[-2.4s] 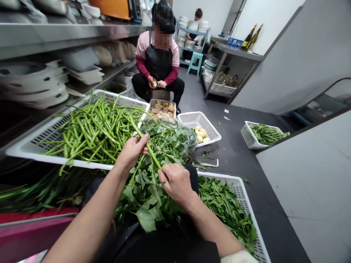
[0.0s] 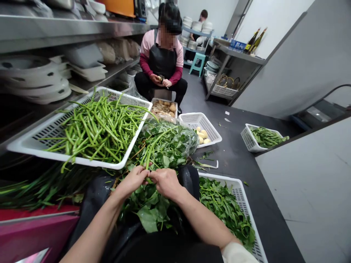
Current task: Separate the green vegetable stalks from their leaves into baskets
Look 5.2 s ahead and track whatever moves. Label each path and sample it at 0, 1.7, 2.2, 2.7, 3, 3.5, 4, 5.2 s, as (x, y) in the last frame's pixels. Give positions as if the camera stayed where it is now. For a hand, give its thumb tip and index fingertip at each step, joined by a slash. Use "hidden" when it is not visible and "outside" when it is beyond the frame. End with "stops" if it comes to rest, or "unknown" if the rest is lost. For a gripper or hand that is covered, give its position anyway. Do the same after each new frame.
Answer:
green vegetable stalk: (149, 157) (147, 166) (146, 168) (148, 169) (150, 169) (147, 169) (145, 152) hidden
left hand: (154, 170)/(151, 175) (146, 186)/(146, 193) (144, 191)/(142, 198) unknown
right hand: (155, 178)/(151, 180) (160, 149)/(155, 156) (154, 161)/(155, 157) (159, 151)/(156, 155) (161, 147)/(158, 154) (159, 147)/(159, 149) unknown

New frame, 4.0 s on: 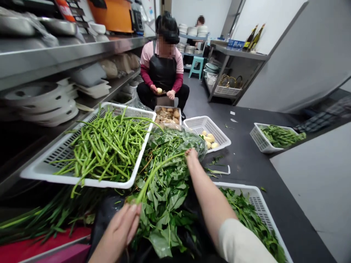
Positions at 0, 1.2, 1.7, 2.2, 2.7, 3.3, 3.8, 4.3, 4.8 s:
green vegetable stalk: hidden (168, 163) (176, 175) (186, 169) (166, 174) (163, 170) (155, 170) (157, 169) (169, 170)
left hand: (137, 200)/(137, 202) (129, 142)/(127, 139) (168, 166)/(168, 168) (163, 165)/(162, 165) (165, 158)/(158, 163) (159, 164)/(154, 165) (168, 173)/(164, 175) (173, 176)/(167, 181) (177, 191)/(169, 199)

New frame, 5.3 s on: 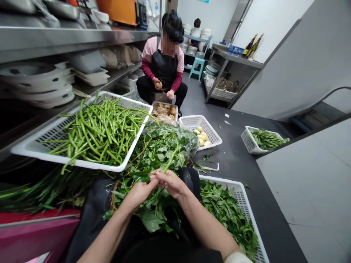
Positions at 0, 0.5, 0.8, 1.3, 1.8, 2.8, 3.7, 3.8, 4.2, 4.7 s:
green vegetable stalk: (171, 159) (158, 179) (118, 151) hidden hidden hidden hidden hidden hidden hidden
green vegetable stalk: hidden hidden hidden hidden (153, 153) (147, 159) (139, 155) (140, 156) (152, 159) (156, 157)
sprig of green leaves: hidden hidden hidden hidden (165, 189) (172, 204) (167, 185) (187, 174) hidden hidden
left hand: (160, 177)/(160, 185) (147, 195)/(143, 209) (114, 173)/(114, 181) (126, 142)/(127, 143) (159, 147)/(156, 152) (147, 148)/(144, 154) (154, 158)/(153, 163) (153, 159)/(151, 165) (163, 166)/(150, 175) (162, 172)/(152, 181)
right hand: (154, 175)/(150, 177) (172, 150)/(171, 155) (177, 141)/(179, 147) (152, 162)/(156, 161) (157, 159)/(155, 163) (157, 174)/(155, 180) (167, 157)/(170, 163) (184, 156)/(188, 163) (186, 181)/(187, 184) (155, 184)/(159, 186)

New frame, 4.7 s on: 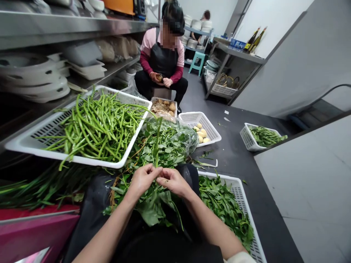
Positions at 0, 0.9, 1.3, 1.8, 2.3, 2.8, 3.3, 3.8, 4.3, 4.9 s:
green vegetable stalk: (156, 153) (158, 159) (157, 162) (155, 174) (96, 130) hidden hidden hidden hidden hidden
green vegetable stalk: hidden hidden hidden hidden hidden hidden (150, 159) (147, 151) (147, 151) (149, 157)
left hand: (163, 168)/(153, 177) (155, 173)/(153, 185) (155, 178)/(153, 190) (148, 183)/(145, 195) (94, 142)/(100, 146) (126, 150)/(130, 152) (152, 144)/(152, 149) (147, 143)/(144, 142) (147, 147)/(144, 149) (155, 154)/(151, 160)
right hand: (156, 181)/(160, 182) (156, 176)/(157, 177) (157, 170)/(158, 175) (157, 153)/(157, 159) (172, 144)/(175, 147) (150, 157)/(152, 157) (151, 179)/(152, 182) (168, 160)/(166, 162) (156, 162)/(158, 166) (155, 165)/(158, 171)

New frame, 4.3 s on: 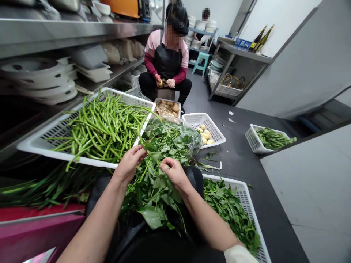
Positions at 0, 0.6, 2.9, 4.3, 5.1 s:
left hand: (151, 150)/(148, 151) (158, 157)/(154, 163) (155, 174)/(150, 176) (142, 167)/(144, 172) (159, 156)/(154, 153)

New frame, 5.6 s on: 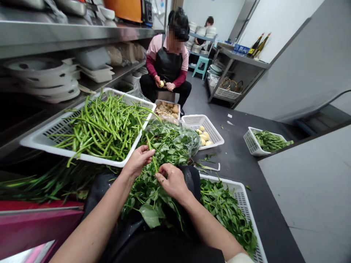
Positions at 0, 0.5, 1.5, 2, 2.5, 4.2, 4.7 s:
green vegetable stalk: (153, 157) (156, 158) (150, 159) (154, 169) (149, 179) (140, 173) hidden
left hand: (159, 150)/(151, 149) (163, 154)/(154, 160) (161, 179)/(162, 173) unknown

